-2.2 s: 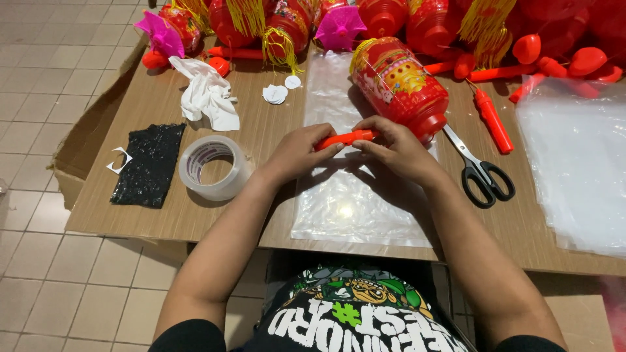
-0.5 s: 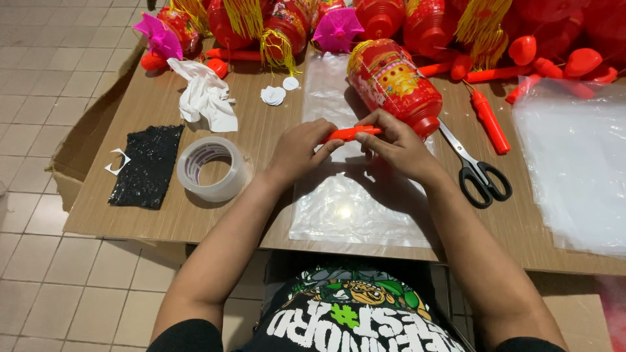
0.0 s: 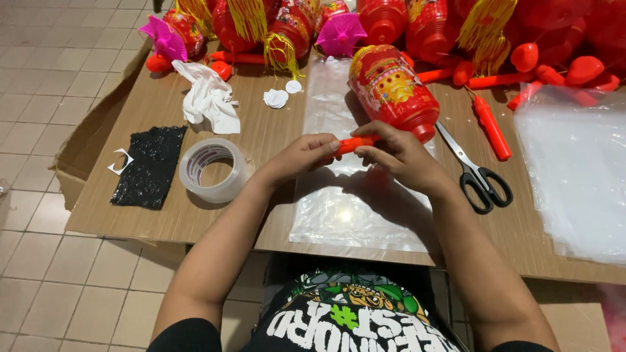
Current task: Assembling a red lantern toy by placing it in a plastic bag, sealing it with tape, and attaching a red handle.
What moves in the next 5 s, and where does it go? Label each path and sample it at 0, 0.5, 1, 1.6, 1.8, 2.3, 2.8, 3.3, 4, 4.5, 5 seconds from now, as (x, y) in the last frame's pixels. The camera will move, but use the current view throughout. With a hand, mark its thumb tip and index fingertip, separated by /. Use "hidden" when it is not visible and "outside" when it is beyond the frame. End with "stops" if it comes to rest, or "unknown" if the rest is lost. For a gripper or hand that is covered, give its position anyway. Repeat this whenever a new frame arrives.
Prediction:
left hand: (340, 141)/(339, 159) (340, 143)/(337, 160) (341, 144)/(337, 162) (338, 139)/(335, 157) (339, 139)/(334, 154) (341, 142)/(334, 157) (339, 141)/(334, 156) (339, 147)/(334, 160) (338, 148)/(333, 162) (340, 150)/(334, 161) (340, 155)/(335, 159)
right hand: (358, 151)/(351, 137) (358, 157)/(351, 141) (358, 158)/(351, 141) (379, 136)/(379, 105) (360, 149)/(362, 125) (357, 153)/(356, 135) (356, 160)/(358, 120) (358, 158)/(358, 139) stops

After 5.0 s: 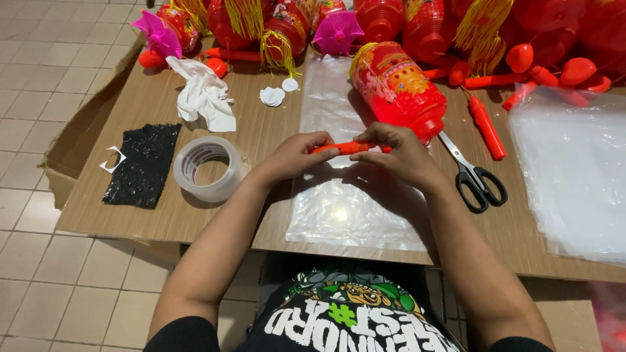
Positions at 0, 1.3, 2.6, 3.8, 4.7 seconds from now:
left hand: (338, 153)/(333, 158) (340, 155)/(335, 152) (327, 159)/(325, 142) stops

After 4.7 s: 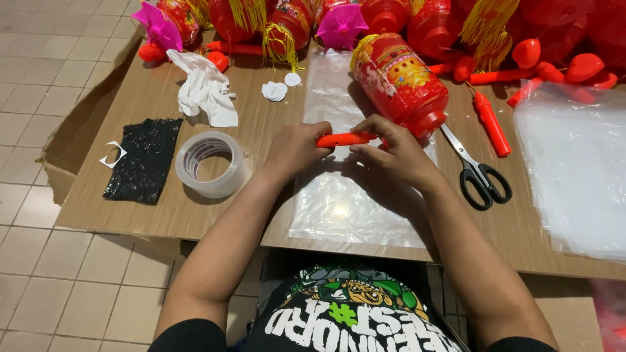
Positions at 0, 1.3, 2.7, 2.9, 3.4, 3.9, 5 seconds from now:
red tube handle: (333, 140) (334, 143) (332, 112) (342, 125) (337, 118) (316, 101) (329, 108)
red handle cap with cord: (366, 138) (366, 141) (361, 166) stops
blue and silver battery: hidden hidden (354, 100) (368, 124) (365, 125) (453, 82) (516, 112)
left hand: (329, 152)/(332, 134) (332, 156)/(335, 137) (332, 128)/(330, 110) (332, 130)/(339, 119) (324, 115)/(335, 110) (321, 111)/(317, 98) (336, 124)/(328, 107)
right hand: (354, 148)/(354, 131) (358, 153)/(354, 136) (358, 141)/(358, 118) (360, 132)/(360, 111) (361, 130)/(360, 118) (473, 72)/(471, 72) (525, 97)/(529, 95)

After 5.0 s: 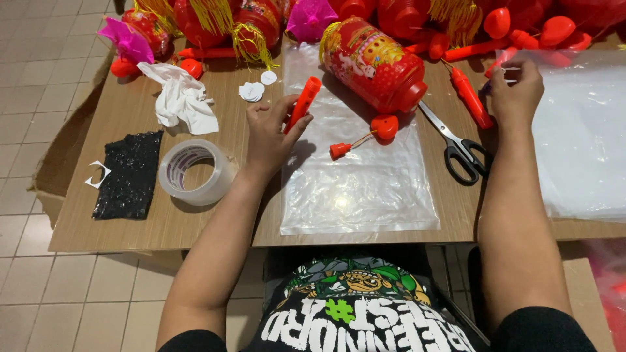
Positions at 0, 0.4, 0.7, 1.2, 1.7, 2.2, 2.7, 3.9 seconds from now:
red tube handle: (302, 104) (304, 105) (309, 107) (315, 117) (305, 113) (290, 96) (293, 92) (313, 110)
red handle cap with cord: (339, 151) (339, 151) (339, 151) (339, 151) (339, 151) (339, 151) (339, 151) (328, 143)
blue and silver battery: (488, 85) (498, 74) (489, 81) stops
blue and silver battery: hidden hidden hidden hidden (335, 122) (502, 68) (505, 87) (490, 87)
left hand: (311, 119)/(300, 103) (310, 118)/(303, 103) (308, 118)/(307, 101) (307, 115)/(314, 111) (291, 108)/(304, 106) (293, 109)/(289, 86) (302, 110)/(291, 94) (308, 123)/(308, 105)
right hand: (499, 69)/(502, 67) (490, 76)/(501, 69) (486, 69)/(510, 59) (352, 97)/(337, 107) (342, 117)/(334, 124) (483, 74)/(498, 66) (485, 90)/(500, 86) (329, 154)/(328, 139)

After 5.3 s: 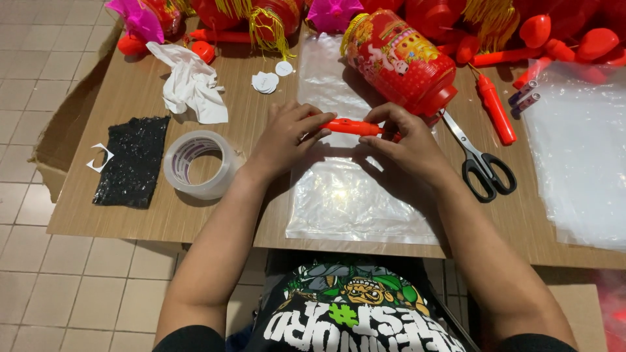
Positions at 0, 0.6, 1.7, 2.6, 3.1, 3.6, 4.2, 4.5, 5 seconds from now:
red tube handle: (342, 126) (345, 128) (337, 141) (334, 117) (335, 117) (335, 111) (337, 117) (340, 113) (352, 103)
red handle cap with cord: (374, 129) (378, 132) (370, 141) (376, 125) (374, 123) (378, 121) (379, 126) (382, 122) (389, 124)
left hand: (332, 132)/(336, 116) (334, 134)/(336, 121) (326, 145)/(327, 142) (308, 106)/(310, 106) (302, 99)/(305, 120) (306, 106)/(310, 91) (310, 113)/(318, 102) (314, 113)/(319, 96) (200, 53)/(195, 42)
right hand: (364, 141)/(366, 120) (365, 144)/(366, 125) (356, 159)/(356, 141) (369, 136)/(369, 116) (367, 137)/(369, 116) (369, 133)/(370, 110) (377, 129)/(371, 119) (376, 127)/(372, 115) (373, 128)/(374, 110)

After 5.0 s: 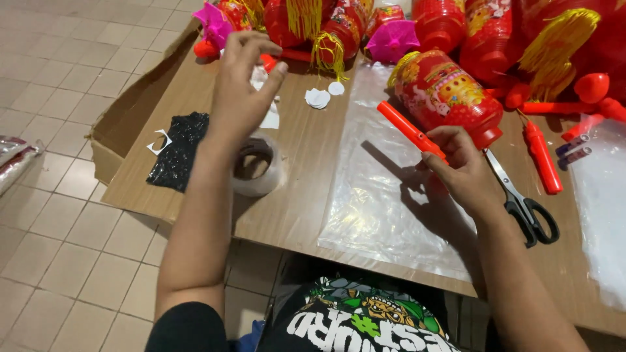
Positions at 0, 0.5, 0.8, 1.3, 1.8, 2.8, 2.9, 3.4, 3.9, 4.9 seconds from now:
red tube handle: (407, 128) (389, 150) (392, 147) (398, 149) (404, 152) (392, 151) (387, 150) (350, 142) (364, 143) (394, 146)
red handle cap with cord: (437, 154) (426, 166) (427, 163) (426, 162) (429, 158) (427, 161) (421, 161) hidden hidden (434, 152)
crumpled white cloth: (266, 98) (254, 93) (266, 62) (404, 138) (389, 142) (361, 133) (355, 130) (414, 158) (398, 171) (353, 135)
left hand: (284, 64)/(281, 54) (261, 112)/(250, 92) (264, 73)/(257, 62) (406, 172)/(405, 138) (396, 132)/(375, 146) (362, 118)/(350, 143) (353, 116)/(345, 142) (410, 166)/(409, 150) (407, 163)/(380, 164) (364, 122)/(354, 130)
right hand: (424, 154)/(427, 138) (402, 171)/(408, 152) (402, 169)/(407, 149) (414, 158)/(406, 145) (410, 162)/(408, 143) (392, 173)/(400, 159) (395, 169)/(402, 158) (402, 168)/(424, 136) (396, 172)/(410, 140) (414, 160)/(427, 142)

